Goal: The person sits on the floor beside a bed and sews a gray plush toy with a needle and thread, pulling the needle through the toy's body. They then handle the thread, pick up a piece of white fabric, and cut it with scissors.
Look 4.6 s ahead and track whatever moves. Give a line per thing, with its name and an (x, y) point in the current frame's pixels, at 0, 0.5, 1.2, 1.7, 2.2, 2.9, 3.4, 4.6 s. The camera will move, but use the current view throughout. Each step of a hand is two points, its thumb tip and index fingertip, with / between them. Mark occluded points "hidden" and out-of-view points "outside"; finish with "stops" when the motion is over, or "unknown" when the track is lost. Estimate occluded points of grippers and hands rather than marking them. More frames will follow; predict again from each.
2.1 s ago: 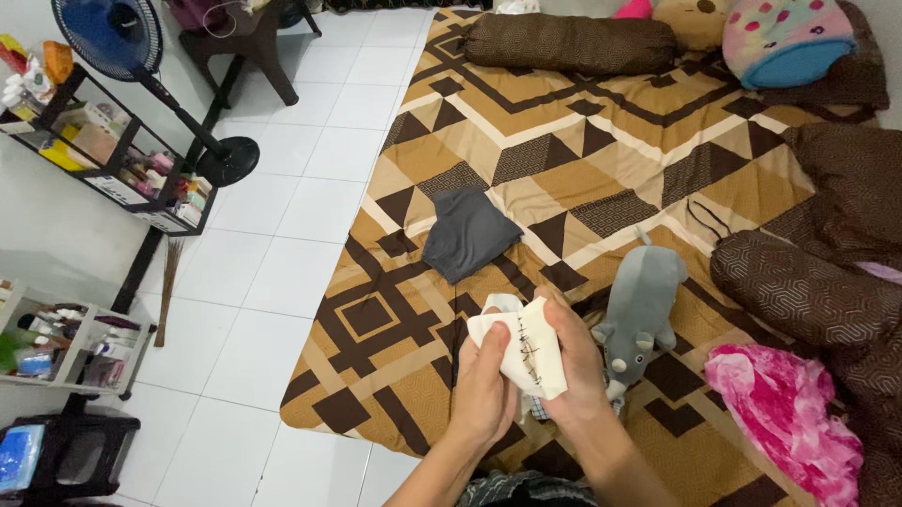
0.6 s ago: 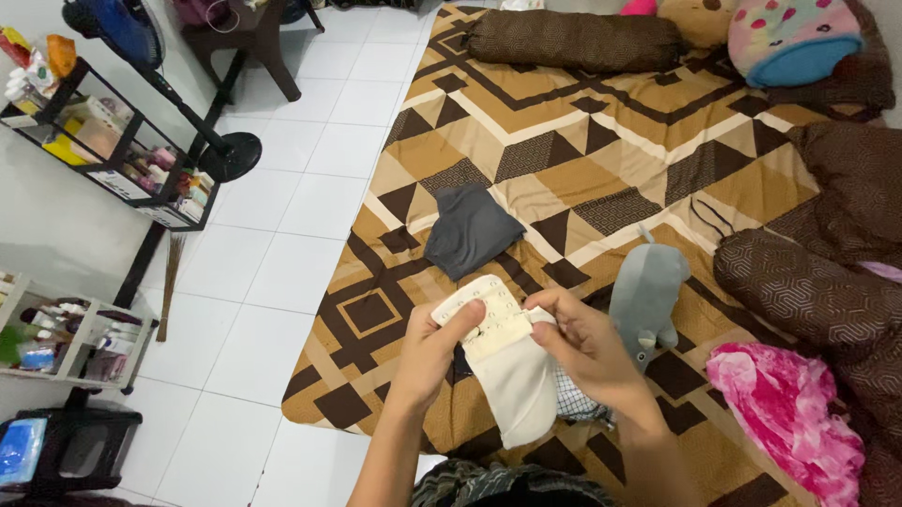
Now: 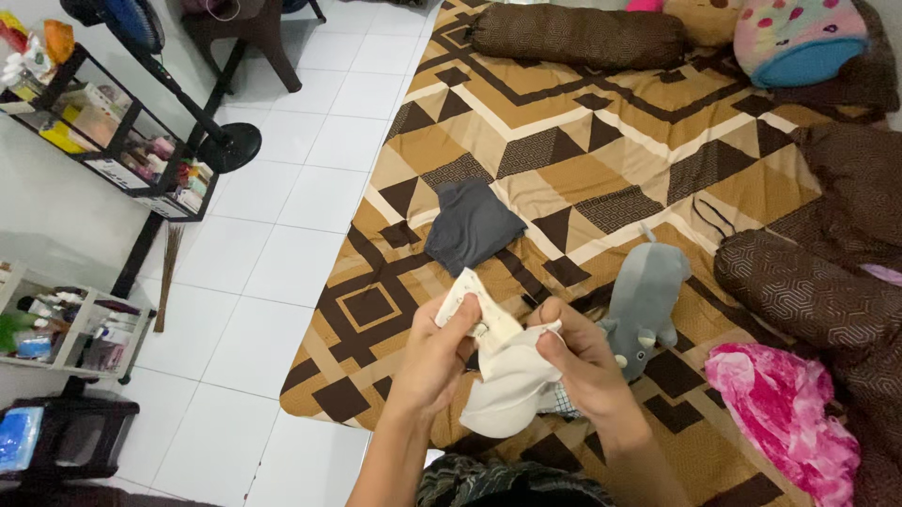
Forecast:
cream-white fabric garment: (500, 359) (508, 340) (446, 236) (361, 238) (354, 249) (494, 282) (525, 350) (484, 334)
left hand: (471, 298)/(488, 307) (482, 294)/(505, 290) (381, 145)/(410, 142) (179, 79)/(199, 68) (157, 141)/(182, 124) (469, 259)/(487, 260) (482, 279)/(506, 284) (448, 286)/(468, 285)
right hand: (543, 337)/(548, 345) (548, 307)/(544, 298) (481, 356)/(480, 333) (476, 335)/(470, 332) (524, 339)/(521, 335) (503, 291)/(502, 267) (522, 312)/(509, 286) (546, 297)/(545, 301)

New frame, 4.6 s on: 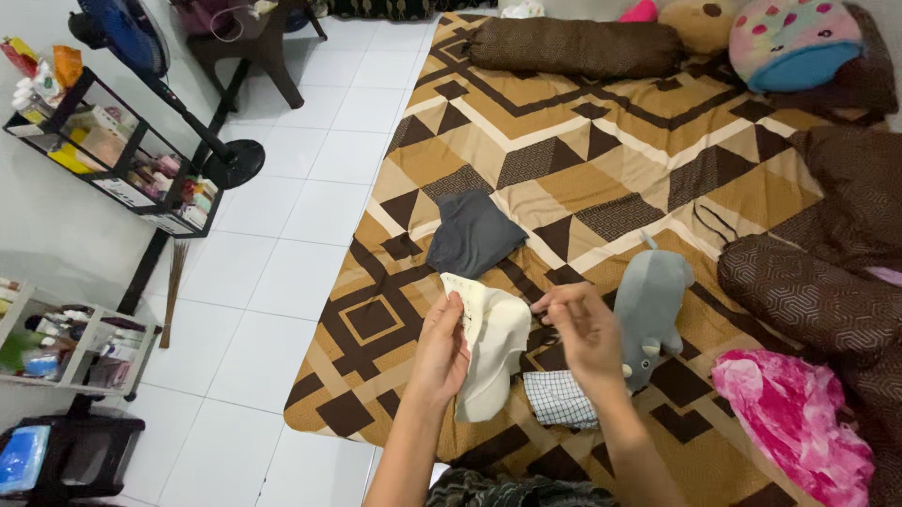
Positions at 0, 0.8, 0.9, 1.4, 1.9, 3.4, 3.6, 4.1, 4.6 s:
cream-white fabric garment: (489, 342) (465, 359) (469, 354) (446, 340) (454, 339) (474, 323) (487, 318) (515, 311) (535, 356)
black-handled scissors: (559, 333) (559, 333) (559, 333) (547, 330) (553, 328) (573, 313) (576, 303) (553, 328) (600, 308)
left hand: (453, 295)/(472, 293) (433, 342)/(444, 345) (442, 344)/(451, 345) (445, 343)/(452, 343) (442, 336)/(450, 335) (447, 299)/(466, 291) (461, 300)/(477, 285) (490, 299)/(502, 282) (487, 302)/(506, 289)
right hand: (549, 304)/(549, 307) (550, 347)/(552, 351) (535, 345)/(537, 344) (545, 342)/(552, 347) (545, 344)/(550, 344) (565, 335)/(562, 318) (566, 323)/(571, 299) (565, 337)/(546, 290) (560, 325)/(563, 302)

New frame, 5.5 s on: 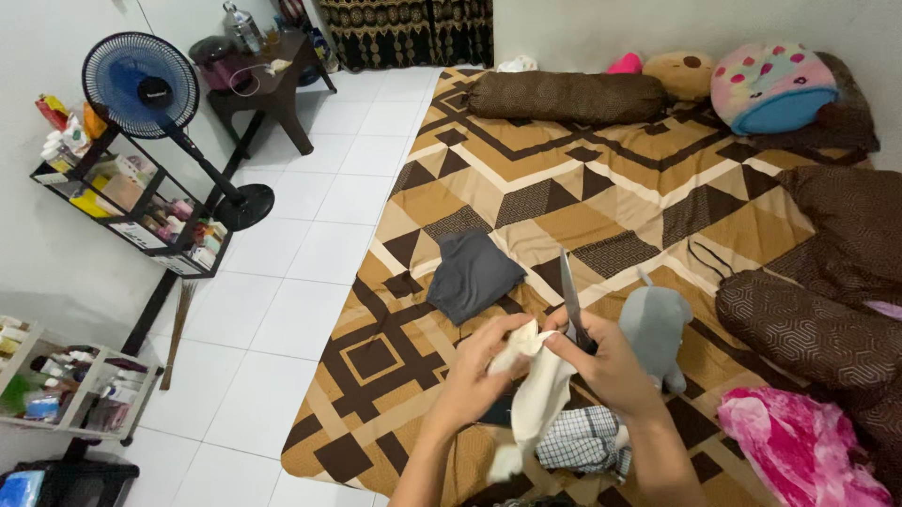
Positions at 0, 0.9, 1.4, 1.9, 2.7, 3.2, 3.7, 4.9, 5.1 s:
cream-white fabric garment: (533, 386) (540, 396) (533, 396) (518, 384) (538, 396) (525, 375) (490, 343) (470, 332) (474, 334)
black-handled scissors: (574, 307) (560, 312) (592, 323) (572, 342) (579, 326) (588, 306) (566, 330) (513, 372) (515, 372)
left hand: (524, 363)/(526, 323) (507, 335)/(532, 330) (515, 338)/(532, 345) (522, 349)/(528, 350) (509, 350)/(509, 359) (527, 364)/(517, 337) (497, 333)/(484, 318) (453, 320)/(454, 323) (458, 316)/(460, 316)
right hand: (546, 339)/(545, 336) (546, 341)/(547, 353) (548, 337)/(561, 325) (540, 352)/(542, 336) (546, 358)/(548, 351) (560, 338)/(551, 320) (543, 384)/(535, 327) (533, 406)/(516, 403) (535, 407)/(509, 398)

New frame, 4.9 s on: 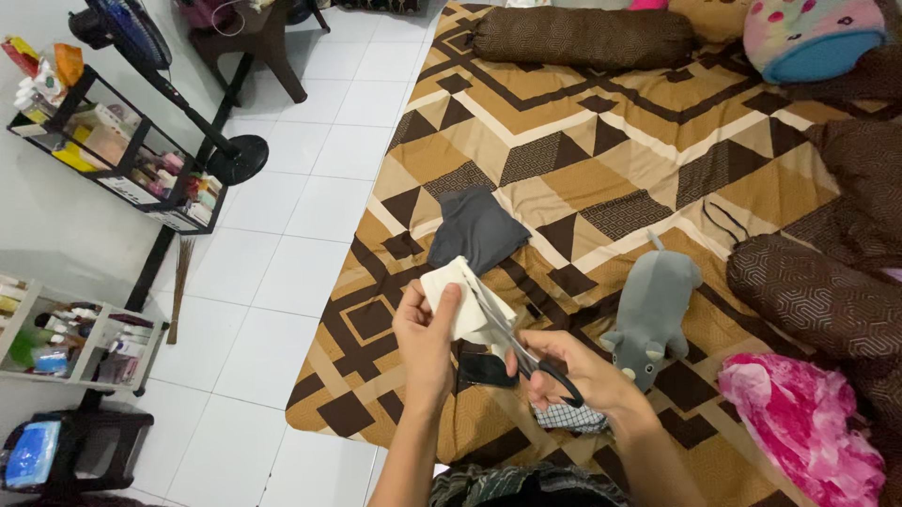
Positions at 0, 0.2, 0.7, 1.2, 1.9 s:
cream-white fabric garment: (468, 300) (472, 302) (481, 355) (483, 357) (479, 367)
black-handled scissors: (513, 342) (514, 343) (536, 376) (543, 385) (531, 391)
left hand: (450, 287)/(451, 291) (455, 284)/(457, 283) (469, 340)/(456, 346) (471, 333)/(455, 343) (454, 343)/(449, 352)
right hand: (533, 380)/(515, 373) (535, 381)/(508, 368) (589, 412)/(538, 409) (563, 435)/(525, 390) (579, 450)/(528, 414)

